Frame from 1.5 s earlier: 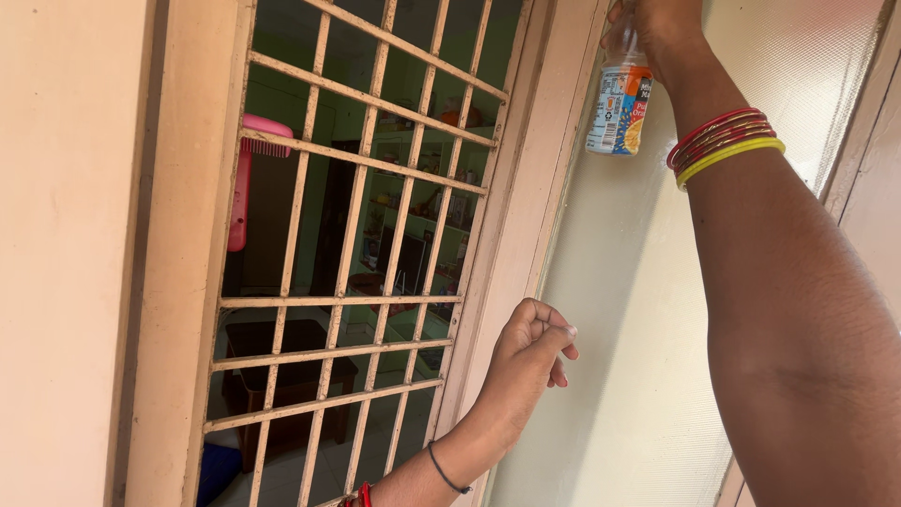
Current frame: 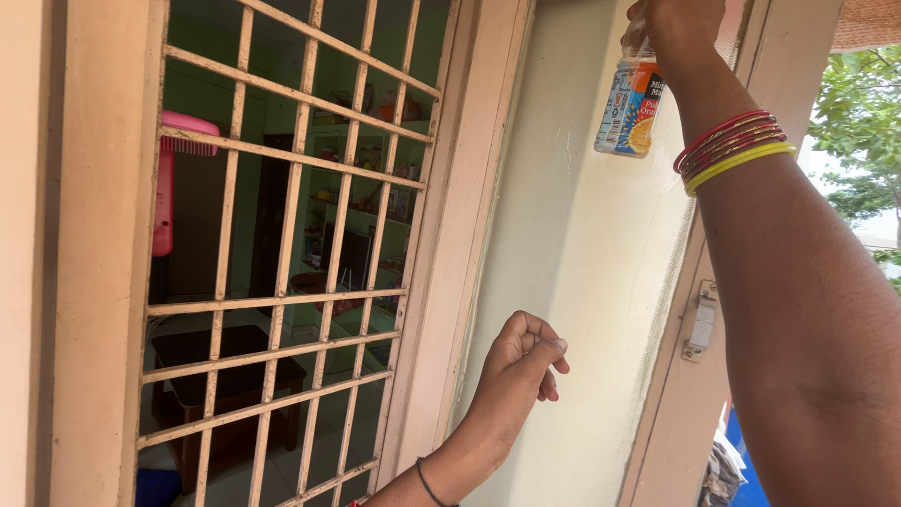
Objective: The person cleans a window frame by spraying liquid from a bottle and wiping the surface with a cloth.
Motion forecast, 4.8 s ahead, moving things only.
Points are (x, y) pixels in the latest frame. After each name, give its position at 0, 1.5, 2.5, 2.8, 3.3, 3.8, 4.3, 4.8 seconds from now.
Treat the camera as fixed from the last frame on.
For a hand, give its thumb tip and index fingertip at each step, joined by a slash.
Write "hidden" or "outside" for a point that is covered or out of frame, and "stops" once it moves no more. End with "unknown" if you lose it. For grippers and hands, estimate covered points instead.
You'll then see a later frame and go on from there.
clear spray bottle with orange and blue label: (641, 62) (845, 77) (867, 103) (868, 143) (861, 186) (874, 244) (873, 303) (869, 363)
left hand: (560, 340)/(555, 346) (668, 394)/(661, 393) (685, 414)/(677, 414) (690, 424)/(682, 422) (698, 436)/(692, 435) (699, 446)/(693, 446) (690, 451)/(681, 450) (687, 464)/(681, 464)
right hand: outside/(639, 9) outside/(845, 9) (880, 11)/(866, 33) (876, 27)/(856, 59) (848, 75)/(839, 118) (852, 137)/(832, 181) (850, 201)/(827, 241) (835, 259)/(815, 299)

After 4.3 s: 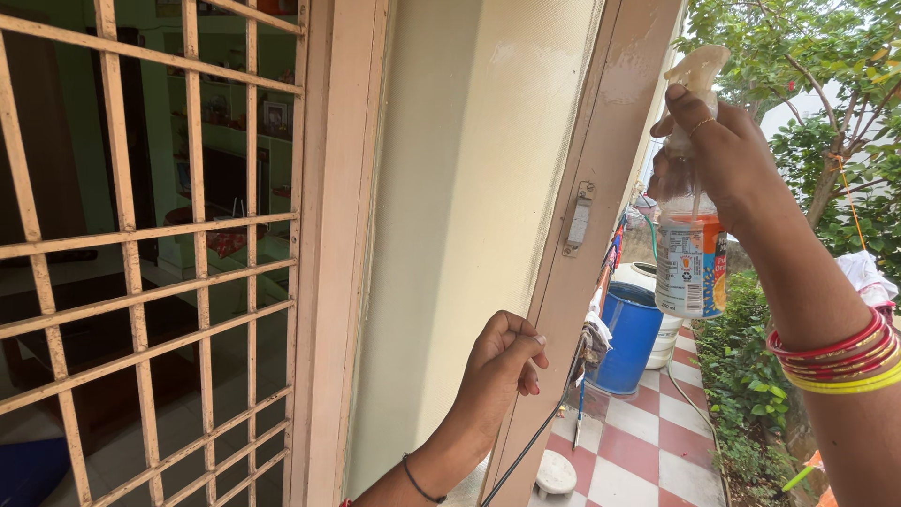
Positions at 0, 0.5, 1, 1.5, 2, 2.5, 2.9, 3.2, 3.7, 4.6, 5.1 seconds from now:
clear spray bottle with orange and blue label: (690, 190) (681, 245) (665, 298) (645, 343) (623, 382) (608, 413) (590, 420) (578, 438) (583, 506) outside outside
left hand: (539, 340)/(534, 341) (537, 351)/(534, 353) (524, 360)/(522, 358) (517, 365)/(515, 365) (493, 380)/(493, 383) (472, 407)/(474, 412) (464, 440)/(467, 444) (471, 476)/(469, 474) outside outside outside
right hand: (678, 91)/(660, 135) (662, 150)/(647, 191) (641, 207)/(628, 244) (620, 253)/(608, 286) (600, 296)/(588, 317) (582, 324)/(574, 349) (560, 336)/(556, 364) (553, 359)/(545, 368) (586, 436)/(577, 420) outside outside

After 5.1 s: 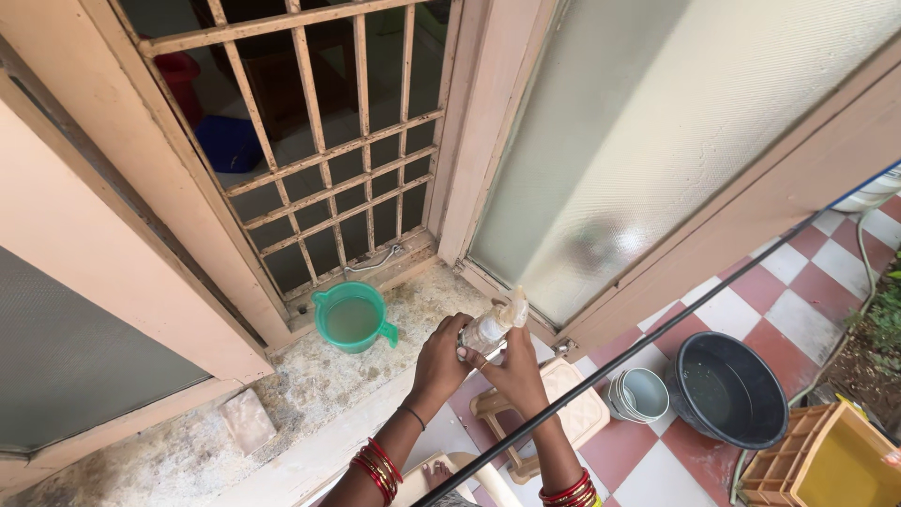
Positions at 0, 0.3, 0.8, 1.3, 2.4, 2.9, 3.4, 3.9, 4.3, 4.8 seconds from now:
clear spray bottle with orange and blue label: (489, 331) (461, 315) (418, 285) (395, 284) (395, 276) stops
small folded white cloth: (248, 421) (248, 421) (248, 421) (248, 421) (230, 407) (235, 408) (248, 401) (308, 361) (328, 313) (339, 320)
left hand: (474, 353)/(472, 323) (452, 341)/(443, 303) (411, 347)/(395, 316) (387, 356)/(369, 328) (242, 408)/(187, 414) (245, 417)/(188, 410) (254, 403)/(210, 411) (266, 371)/(286, 353) (311, 321)/(299, 320) (341, 333)/(330, 301)
right hand: (462, 352)/(502, 300) (445, 335)/(458, 311) (408, 303)/(418, 282) (390, 303)/(397, 283) (378, 403)/(376, 402) (379, 419)/(379, 419) (378, 430)/(379, 428) (363, 416)/(366, 418) (402, 425)/(400, 424) (433, 395)/(430, 395)

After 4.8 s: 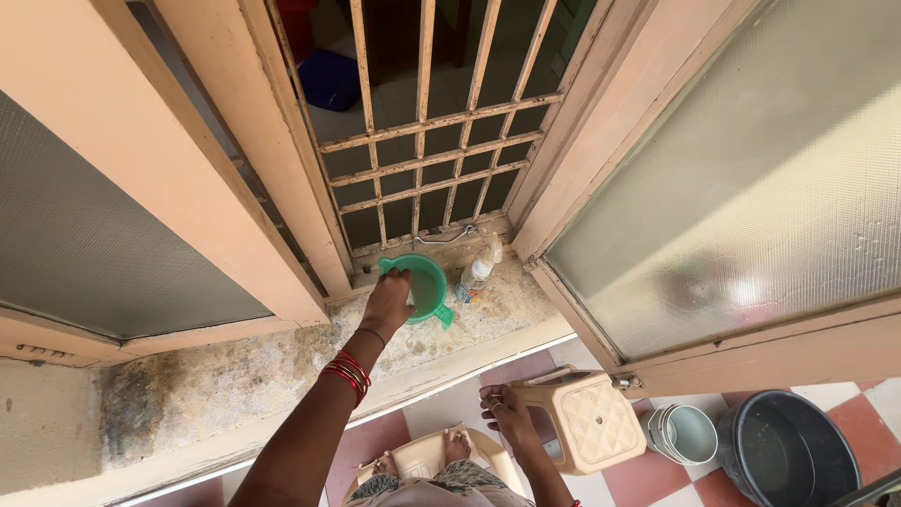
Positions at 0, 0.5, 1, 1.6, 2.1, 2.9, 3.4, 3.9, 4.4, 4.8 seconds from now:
small folded white cloth: (407, 293) (408, 285) (412, 276) (422, 283) (422, 277) (402, 266) (395, 261) (406, 298) (456, 351) (480, 348)
left hand: (410, 312)/(405, 277) (418, 302)/(404, 258) (410, 293)/(380, 253) (404, 291)/(395, 282) (389, 300)/(369, 282) (378, 324)/(358, 312) (380, 334)/(365, 324) (390, 333)/(385, 316) (461, 351)/(451, 334) (484, 344)/(476, 339)
right hand: (488, 397)/(484, 395) (430, 325)/(429, 296) (416, 293)/(408, 263) (423, 299)/(421, 258) (419, 247)/(411, 260) (405, 264)/(402, 259) (404, 268)/(398, 257) (410, 265)/(399, 279) (486, 326)/(465, 325) (523, 347)/(523, 346)

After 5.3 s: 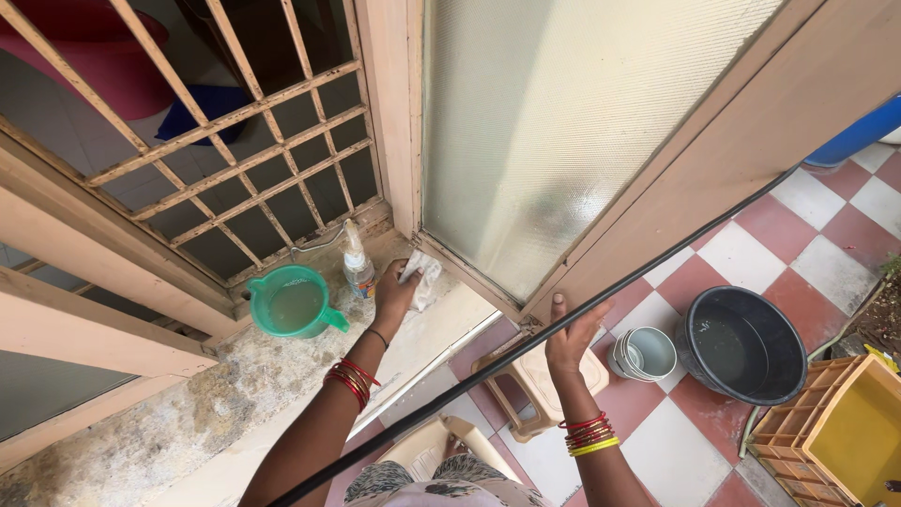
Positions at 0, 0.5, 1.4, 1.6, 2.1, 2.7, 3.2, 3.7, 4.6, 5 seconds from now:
small folded white cloth: (421, 277) (438, 241) (493, 239) (494, 237) (530, 266) (555, 293) (567, 307) (539, 314) (452, 217) (451, 201)
left hand: (420, 270)/(411, 264) (437, 232)/(425, 229) (498, 263)/(487, 222) (495, 258)/(491, 222) (534, 290)/(530, 254) (559, 314)/(553, 283) (571, 333)/(574, 305) (538, 325)/(536, 302) (457, 221)/(456, 219) (456, 204)/(449, 194)
right hand: (559, 294)/(604, 287) (582, 301)/(610, 286) (618, 301)/(636, 295) (622, 303)/(650, 294) (625, 303)/(656, 294) (630, 305)/(654, 295) (630, 304)/(655, 295) (628, 302)/(653, 292) (629, 301)/(652, 299) (625, 290)/(648, 288)

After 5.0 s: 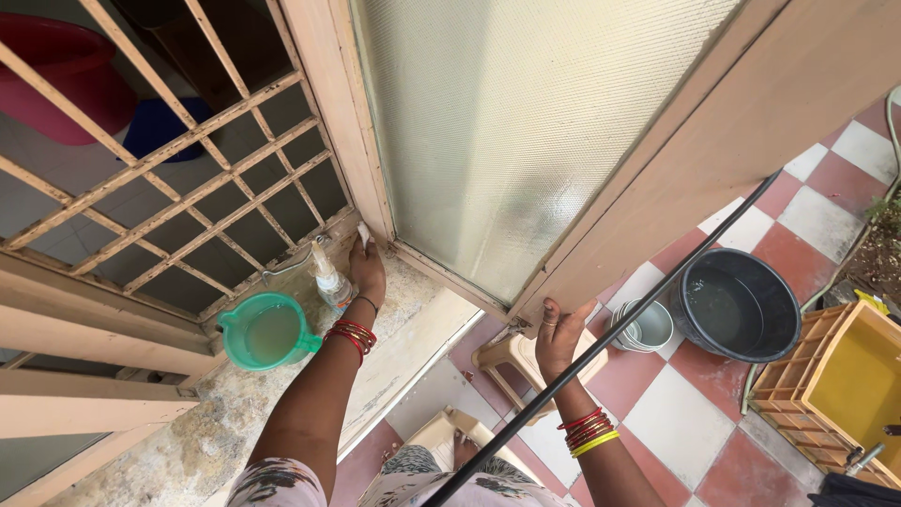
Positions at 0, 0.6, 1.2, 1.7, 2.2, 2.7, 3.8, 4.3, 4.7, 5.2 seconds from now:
small folded white cloth: (365, 235) (385, 267) (394, 259) (381, 276) (388, 285) (396, 264) (456, 315) (488, 325) (486, 331) (399, 296)
left hand: (370, 238)/(362, 228) (384, 262)/(385, 255) (398, 270)/(386, 249) (392, 295)/(389, 268) (395, 299)/(401, 279) (394, 281)/(393, 251) (473, 349)/(473, 317) (498, 351)/(504, 319) (490, 356)/(496, 339) (411, 306)/(388, 290)
right hand: (549, 300)/(576, 289) (546, 301)/(570, 292) (548, 301)/(573, 291) (547, 307)/(573, 293) (547, 309)/(563, 294) (545, 304)/(551, 295) (548, 311)/(572, 298) stops

